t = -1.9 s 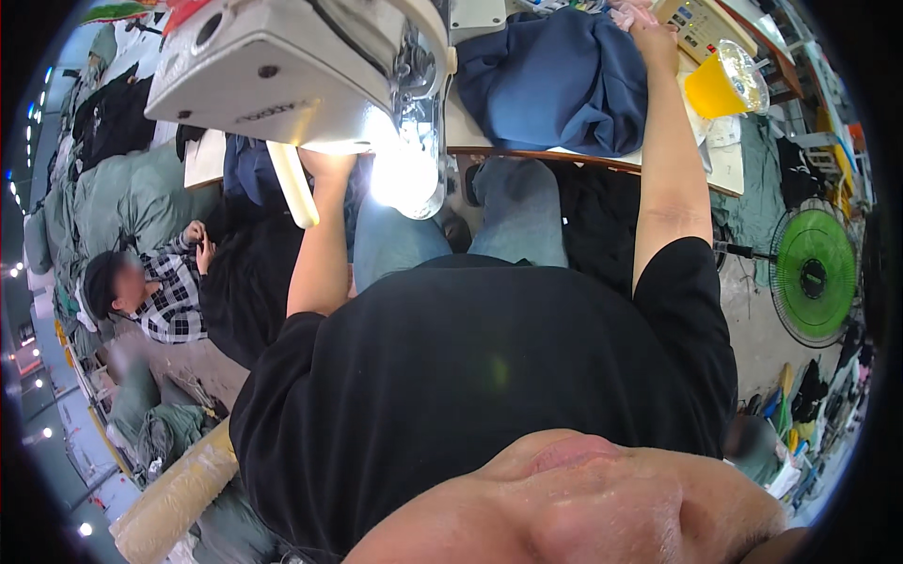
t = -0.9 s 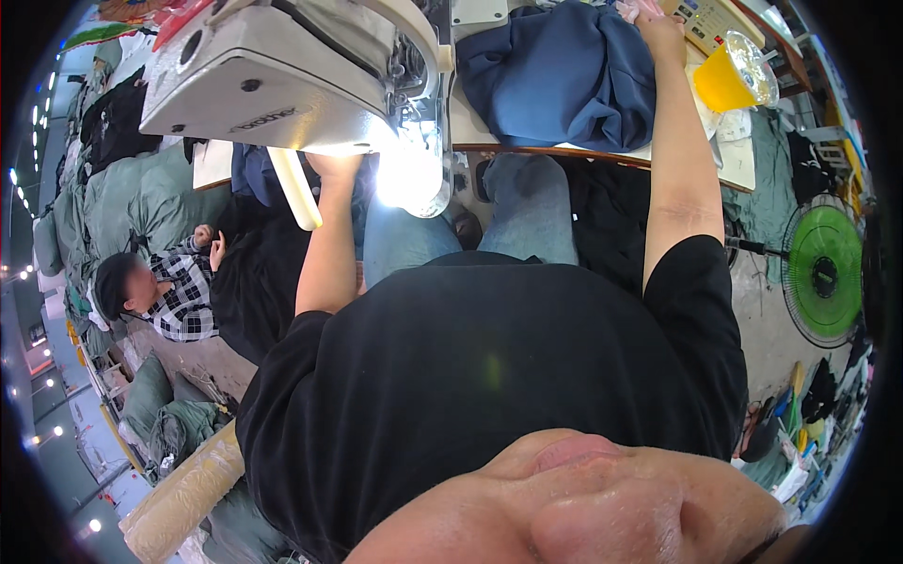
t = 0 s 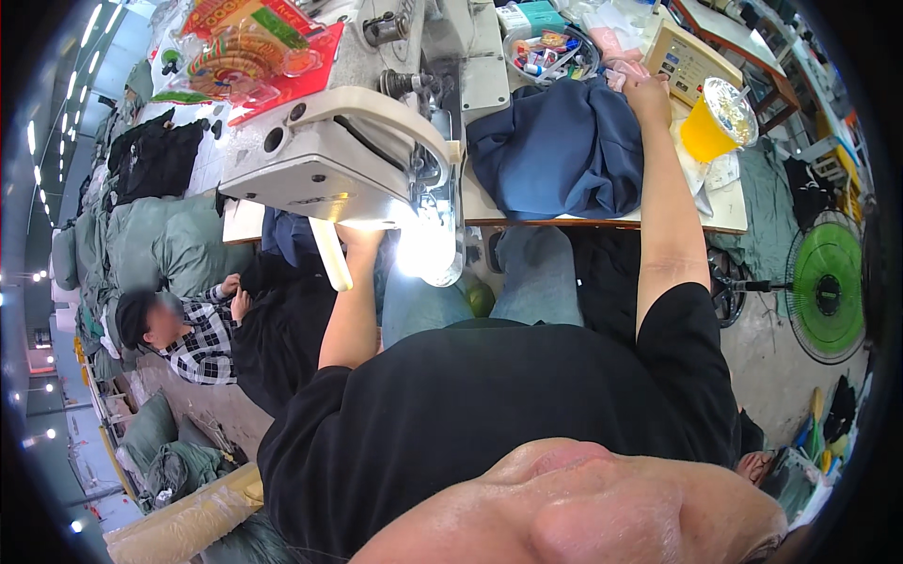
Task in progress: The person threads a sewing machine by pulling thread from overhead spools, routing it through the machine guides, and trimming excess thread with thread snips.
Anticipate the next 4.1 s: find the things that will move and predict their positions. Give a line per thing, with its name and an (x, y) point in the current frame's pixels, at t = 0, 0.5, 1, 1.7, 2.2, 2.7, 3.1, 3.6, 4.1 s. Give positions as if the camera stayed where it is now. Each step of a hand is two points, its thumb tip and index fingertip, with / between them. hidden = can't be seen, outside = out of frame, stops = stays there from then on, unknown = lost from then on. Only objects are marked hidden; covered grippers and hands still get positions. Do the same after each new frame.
small crumpled white tissue: hidden hidden hidden hidden hidden hidden (632, 55) (540, 206) hidden
right hand: (630, 75)/(667, 76) (632, 76)/(661, 79) (631, 76)/(665, 77) (633, 76)/(668, 76) (628, 78)/(660, 77) (630, 79)/(646, 72) (610, 80)/(617, 67) (541, 205)/(534, 190) outside

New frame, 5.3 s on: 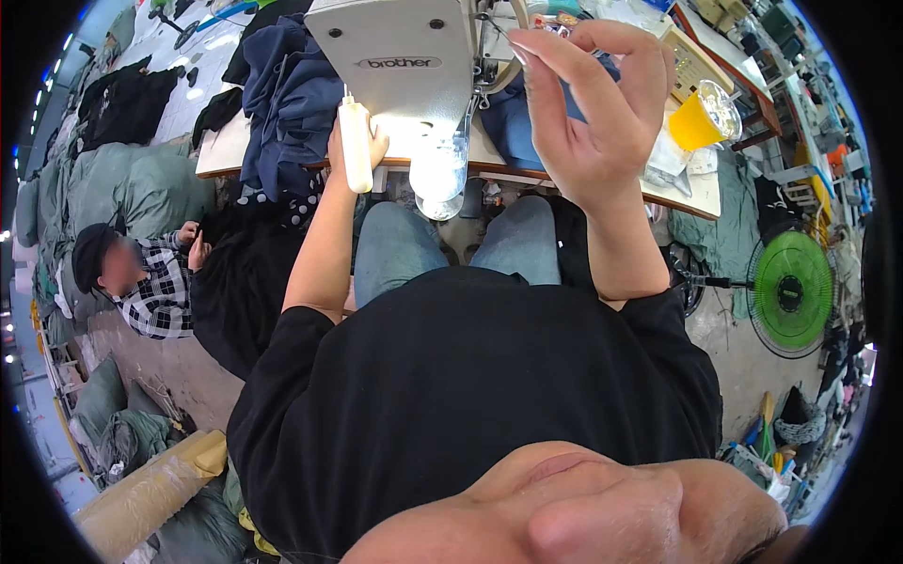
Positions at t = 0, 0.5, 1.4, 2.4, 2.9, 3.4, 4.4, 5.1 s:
red thread snips: hidden hidden hidden (270, 171) (450, 135) (466, 114) (442, 136) (497, 107)
left hand: (383, 122)/(375, 103) (346, 142)/(337, 128) (349, 114)/(356, 100) (271, 188)/(283, 170) (455, 156)/(481, 157) (467, 116)/(503, 136) (424, 122)/(466, 169) (484, 113)/(499, 168)
right hand: (527, 54)/(521, 26) (512, 83)/(511, 61) (567, 87)/(566, 71) (532, 55)/(534, 43) (564, 71)/(567, 66) (543, 83)/(548, 66) (551, 49)/(552, 37) (562, 91)/(565, 83)

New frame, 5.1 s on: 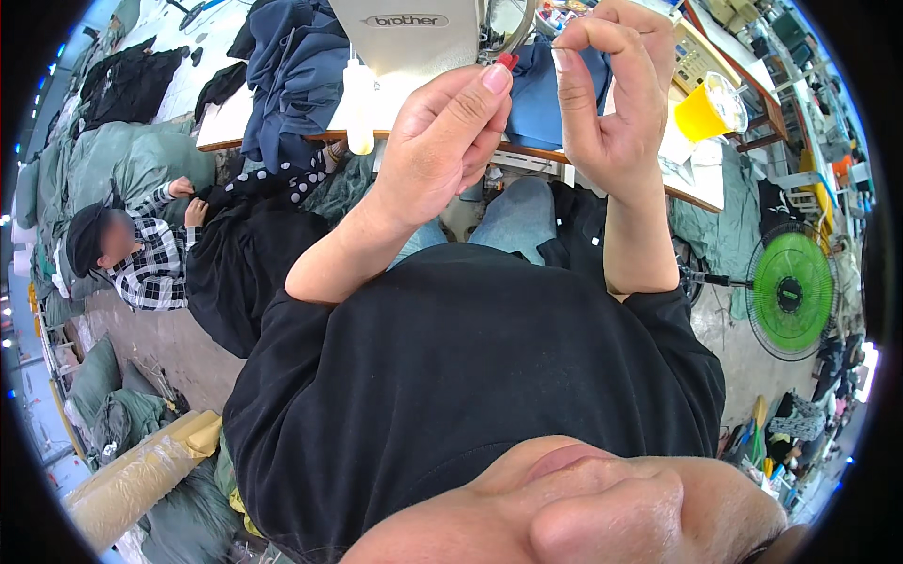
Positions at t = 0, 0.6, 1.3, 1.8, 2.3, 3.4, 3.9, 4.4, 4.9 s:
red thread snips: (504, 63) (494, 45) (496, 36) (485, 68) (493, 76) (442, 28) (435, 32) (434, 39) (368, 46)
dark sewing thread: hidden hidden hidden hidden hidden (520, 47) (521, 65) (558, 33) hidden
small crumpled white tissue: hidden (613, 81) (600, 89) hidden hidden (621, 109) (609, 127) (678, 104) hidden
left hand: (490, 66)/(503, 126) (472, 48)/(493, 117) (475, 39)/(498, 108) (520, 86)/(490, 86) (525, 92)/(487, 77) (482, 29)/(518, 41) (496, 36)/(516, 37) (469, 42)/(499, 48) (403, 41)/(458, 39)
right hand: (570, 53)/(573, 44) (573, 39)/(573, 31) (566, 44)/(563, 35) outside/(557, 35) (521, 3)/(537, 17) (543, 83)/(544, 65) (531, 93)/(536, 89) (631, 34)/(621, 24) outside

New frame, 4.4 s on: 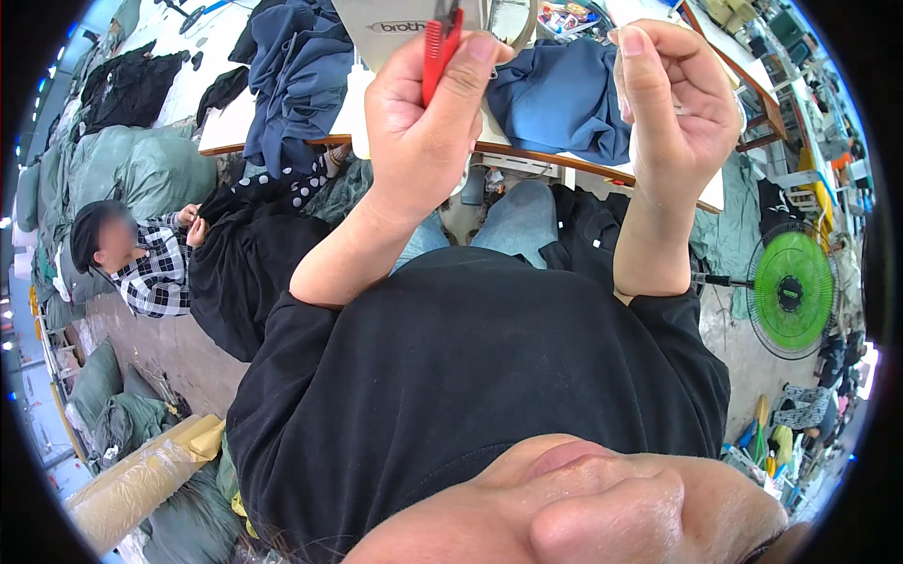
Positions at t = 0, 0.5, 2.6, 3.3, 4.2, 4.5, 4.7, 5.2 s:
red thread snips: (442, 45) (380, 52) (270, 97) (436, 37) (526, 177) (555, 209) (574, 211) (359, 168)
dark sewing thread: (562, 39) hidden hidden hidden (493, 69) (515, 85) (522, 92) (422, 110)
small crumpled white tissue: (677, 107) hidden hidden hidden hidden (554, 131) (567, 129) hidden
left hand: (476, 48)/(505, 55) (414, 48)/(465, 45) (324, 88)/(401, 39) (484, 57)/(510, 45) (491, 161)/(525, 129) (521, 193)/(560, 160) (533, 190)/(574, 159) (435, 120)/(465, 106)
right hand: (631, 41)/(622, 31) outside unknown

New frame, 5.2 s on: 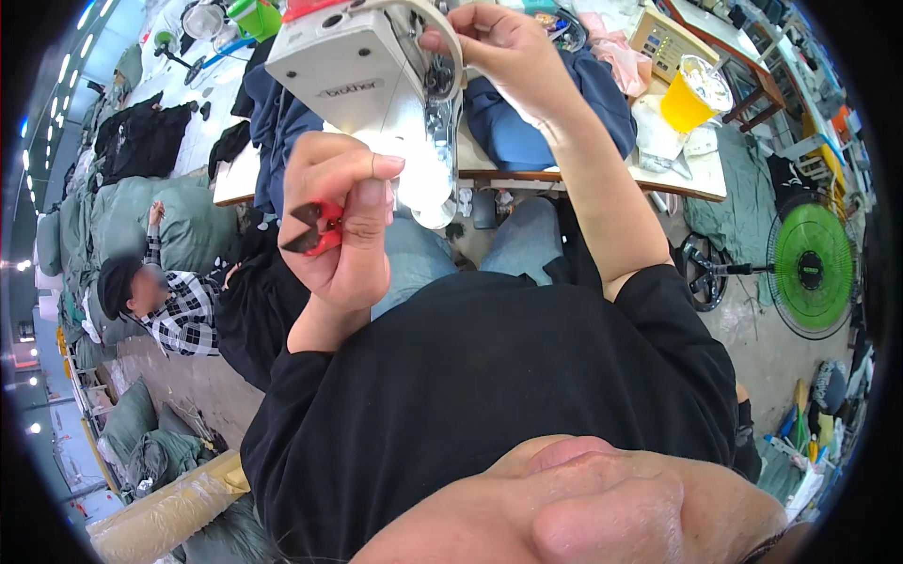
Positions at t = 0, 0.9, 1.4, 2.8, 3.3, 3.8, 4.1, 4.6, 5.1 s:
red thread snips: (313, 230) (262, 148) (241, 158) (340, 182) (518, 213) (398, 201) (417, 193) (452, 197) (541, 302)
dark sewing thread: (374, 164) hidden hidden hidden hidden hidden hidden hidden (484, 146)
left hand: (371, 178)/(391, 161) (312, 111)/(338, 103) (308, 128)/(323, 130) (375, 161)/(394, 127) (468, 199)/(503, 160) (426, 187)/(445, 180) (429, 181)/(452, 162) (436, 194)/(466, 159) (517, 293)/(545, 283)
right hand: (431, 36)/(426, 37) outside unknown

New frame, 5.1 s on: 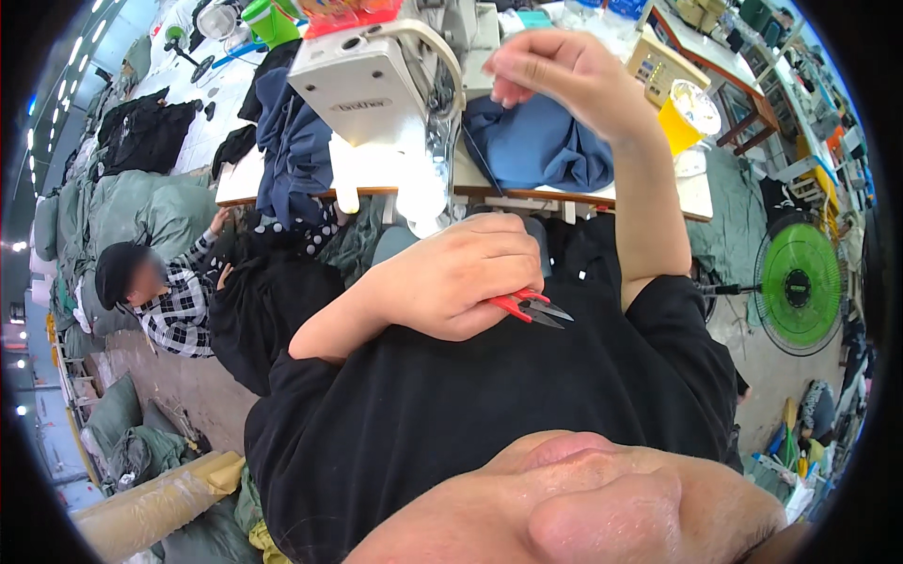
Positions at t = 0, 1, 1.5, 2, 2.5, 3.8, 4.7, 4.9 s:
red thread snips: (528, 307) (148, 310) (127, 328) (372, 236) hidden (446, 187) (332, 181) (306, 185)
dark sewing thread: (483, 162) (470, 159) (463, 158) (469, 196) (483, 148) (460, 149) (314, 189) (269, 206)
left hand: (505, 298)/(532, 289) (149, 266)/(143, 226) (100, 368)/(84, 297) (393, 247)/(404, 150) (421, 228)/(446, 200) (445, 194)/(430, 125) (355, 164)/(390, 117) (323, 154)/(346, 73)
right hand: (505, 57)/(485, 67) (430, 107)/(431, 92) (483, 173)/(473, 166) (480, 264)/(463, 252) (529, 218)/(521, 200) (488, 172)/(486, 148) (509, 72)/(504, 59) (506, 46)/(494, 29)

